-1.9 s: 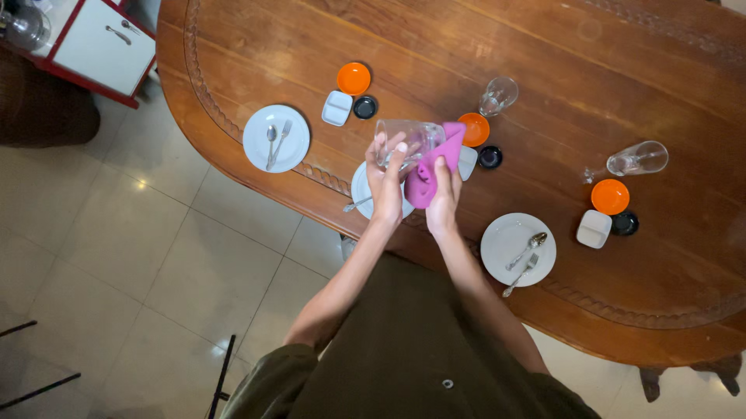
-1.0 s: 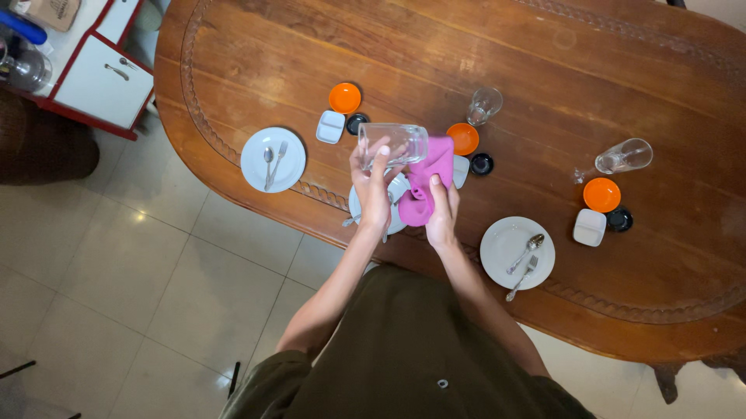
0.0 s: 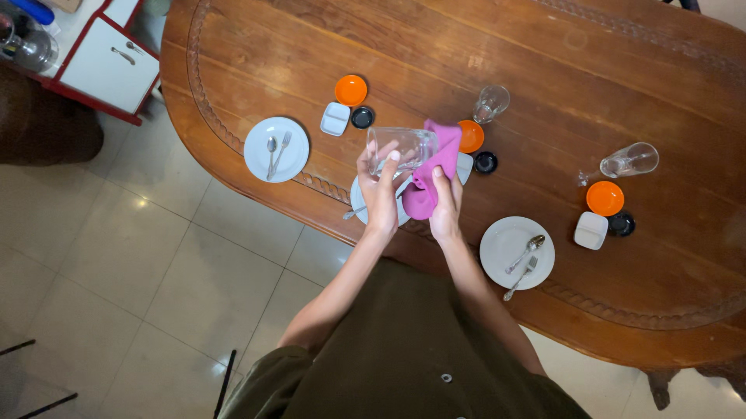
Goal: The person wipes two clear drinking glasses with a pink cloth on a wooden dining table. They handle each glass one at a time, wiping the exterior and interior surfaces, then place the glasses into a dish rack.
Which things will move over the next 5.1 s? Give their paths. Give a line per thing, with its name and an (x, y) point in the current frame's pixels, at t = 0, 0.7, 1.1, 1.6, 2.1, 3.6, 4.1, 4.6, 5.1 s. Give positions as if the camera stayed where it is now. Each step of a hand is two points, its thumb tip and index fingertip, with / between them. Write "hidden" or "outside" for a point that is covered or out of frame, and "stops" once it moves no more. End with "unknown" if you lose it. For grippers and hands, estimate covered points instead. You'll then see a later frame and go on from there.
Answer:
clear glass tumbler: (402, 150) (414, 153) (399, 147) (415, 166) (418, 157) (411, 148) (414, 144) (419, 154) (406, 146)
pink cloth: (431, 171) (444, 163) (431, 183) (444, 164) (444, 180) (428, 172) (434, 166) (437, 165) (422, 171)
left hand: (393, 156)/(375, 143) (405, 161)/(389, 147) (388, 153)/(373, 140) (415, 170)/(396, 157) (408, 162)/(390, 150) (409, 147)/(409, 137) (392, 141)/(411, 130) (412, 148)/(410, 135) (395, 135)/(397, 129)
right hand: (440, 170)/(431, 154) (451, 165)/(444, 148) (434, 183)/(429, 166) (464, 153)/(449, 144) (449, 181)/(447, 160) (428, 170)/(439, 126) (431, 181)/(445, 141) (437, 172)/(450, 131) (417, 196)/(432, 157)

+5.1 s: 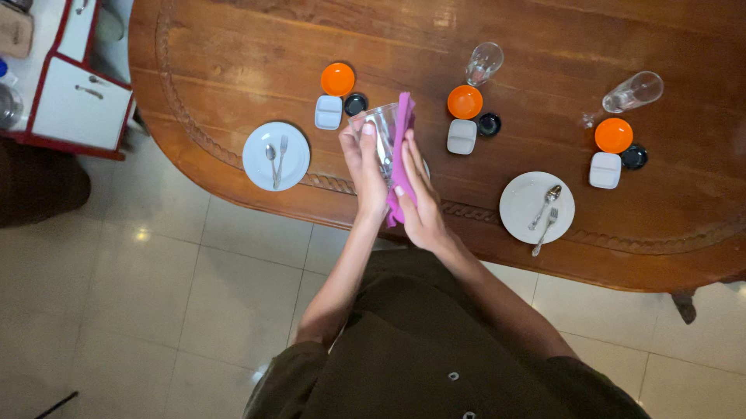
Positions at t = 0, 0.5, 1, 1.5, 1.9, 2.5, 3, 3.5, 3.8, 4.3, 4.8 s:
clear glass tumbler: (380, 137) (417, 151) (414, 145) (430, 156) (409, 140) (433, 153) (417, 140) (418, 153) (400, 147) (408, 155) (381, 147)
pink cloth: (400, 161) (441, 149) (430, 169) (453, 144) (428, 165) (459, 141) (432, 170) (444, 146) (419, 162) (431, 145) (403, 169)
left hand: (365, 129)/(368, 121) (423, 149)/(404, 129) (388, 135)/(394, 118) (416, 147)/(404, 113) (390, 137)/(379, 111) (435, 158)/(411, 119) (398, 140)/(400, 113) (417, 158)/(400, 130) (385, 150)/(372, 128) (407, 164)/(392, 141) (359, 157)/(354, 134)
right hand: (400, 187)/(407, 144) (446, 159)/(456, 116) (421, 201)/(435, 161) (456, 149)/(471, 109) (425, 197)/(437, 153) (462, 149)/(479, 108) (425, 200)/(440, 158) (445, 154)/(464, 108) (416, 194)/(426, 148) (431, 158)/(437, 109) (401, 201)/(402, 157)

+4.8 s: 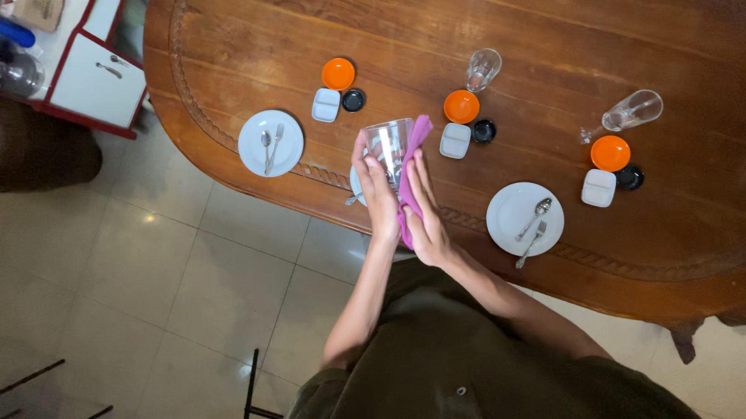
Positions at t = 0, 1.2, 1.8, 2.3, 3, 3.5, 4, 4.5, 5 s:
clear glass tumbler: (390, 150) (390, 153) (401, 161) (401, 158) (386, 154) (401, 169) (393, 172) (397, 174) (397, 180)
pink cloth: (411, 175) (407, 178) (419, 166) (422, 167) (405, 171) (416, 185) (411, 180) (413, 194) (415, 178)
left hand: (368, 159)/(364, 135) (378, 159)/(368, 135) (388, 169)/(381, 140) (406, 174)/(387, 148) (370, 163)/(361, 133) (402, 183)/(380, 152) (382, 181)/(370, 156) (394, 185)/(377, 155) (378, 194)/(374, 158)
right hand: (407, 207)/(411, 162) (403, 208)/(405, 165) (413, 194)/(426, 149) (418, 183)/(427, 137) (401, 201)/(406, 158) (417, 187)/(418, 142) (410, 200)/(423, 154) (413, 210)/(412, 172) (409, 193)/(434, 146)

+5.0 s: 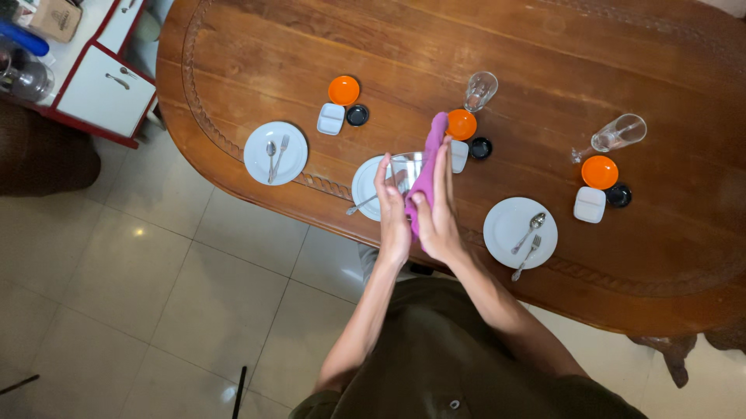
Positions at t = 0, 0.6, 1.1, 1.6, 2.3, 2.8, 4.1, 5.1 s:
clear glass tumbler: (407, 177) (395, 157) (396, 156) (390, 131) (394, 157) (394, 155) (410, 183) (406, 171)
pink cloth: (425, 175) (412, 164) (410, 144) (401, 149) (413, 147) (408, 178) (429, 187) (426, 179)
left hand: (390, 188)/(385, 156) (391, 166)/(379, 143) (383, 157)/(381, 136) (375, 134)/(375, 114) (380, 162)/(378, 141) (380, 162)/(376, 138) (416, 193)/(392, 162) (408, 184)/(386, 150)
right hand: (418, 190)/(445, 145) (409, 192)/(415, 153) (411, 146)/(425, 104) (396, 182)/(401, 145) (415, 153)/(426, 111) (406, 208)/(410, 172) (432, 190)/(429, 152) (424, 192)/(434, 151)

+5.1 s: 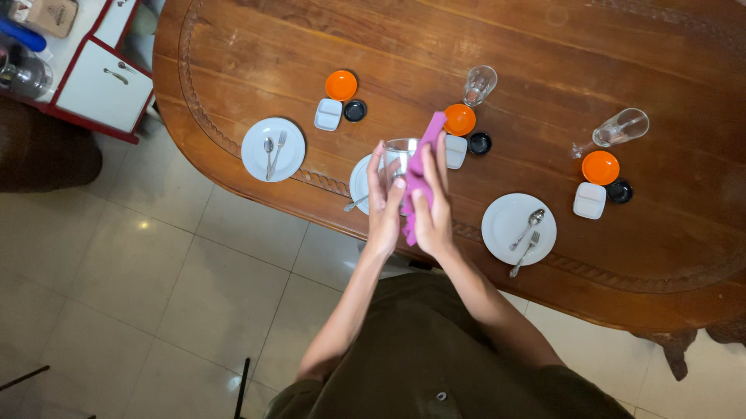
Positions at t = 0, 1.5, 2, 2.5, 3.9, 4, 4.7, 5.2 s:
clear glass tumbler: (400, 166) (387, 180) (397, 185) (385, 173) (395, 168) (396, 171) (411, 185) (396, 187)
pink cloth: (420, 175) (404, 189) (418, 186) (407, 186) (409, 194) (408, 195) (426, 170) (452, 161)
left hand: (401, 179)/(381, 144) (375, 188)/(364, 162) (408, 202)/(377, 169) (382, 187)/(360, 159) (397, 185)/(373, 160) (398, 186)/(374, 161) (414, 200)/(393, 169) (400, 207)/(377, 173)
right hand: (418, 187)/(428, 146) (402, 217)/(408, 178) (424, 187)/(429, 144) (406, 204)/(420, 162) (406, 218)/(412, 179) (406, 217)/(410, 179) (448, 153)/(431, 139) (477, 123)/(460, 114)

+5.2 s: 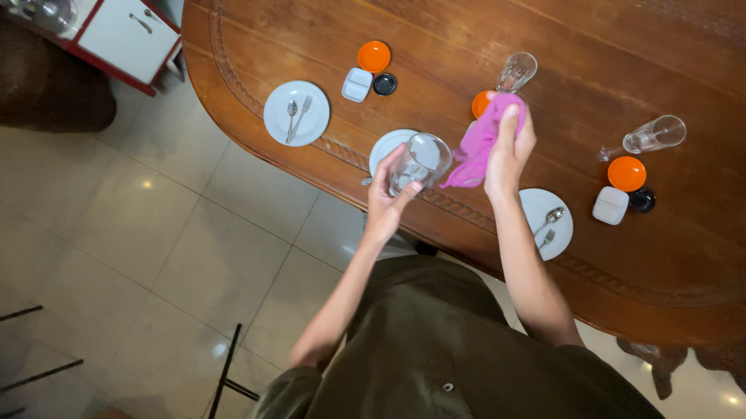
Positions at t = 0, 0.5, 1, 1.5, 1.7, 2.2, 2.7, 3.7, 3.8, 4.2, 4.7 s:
clear glass tumbler: (420, 164) (425, 161) (418, 160) (411, 157) (422, 159) (425, 168) (418, 139) (441, 117) (447, 116) (447, 119) (424, 122)
pink cloth: (481, 143) (480, 156) (450, 167) (414, 194) (416, 184) (417, 181) (416, 171) (445, 177) (450, 174) (451, 144) (425, 143)
left hand: (422, 185)/(403, 147) (425, 183)/(412, 145) (425, 173)/(411, 129) (406, 152)/(368, 113) (410, 149)/(390, 119) (410, 155)/(400, 127) (421, 129)/(392, 97) (439, 110)/(415, 71) (445, 110)/(421, 72) (445, 116)/(420, 78) (413, 116)/(398, 88)
right hand: (514, 106)/(496, 96) (498, 132)/(497, 109) (455, 170)/(453, 141) (424, 214)/(417, 174) (422, 208)/(422, 164) (415, 216)/(418, 157) (426, 197)/(421, 157) (448, 192)/(447, 150) (455, 189)/(451, 147) (449, 169)/(451, 117) (419, 168)/(418, 117)

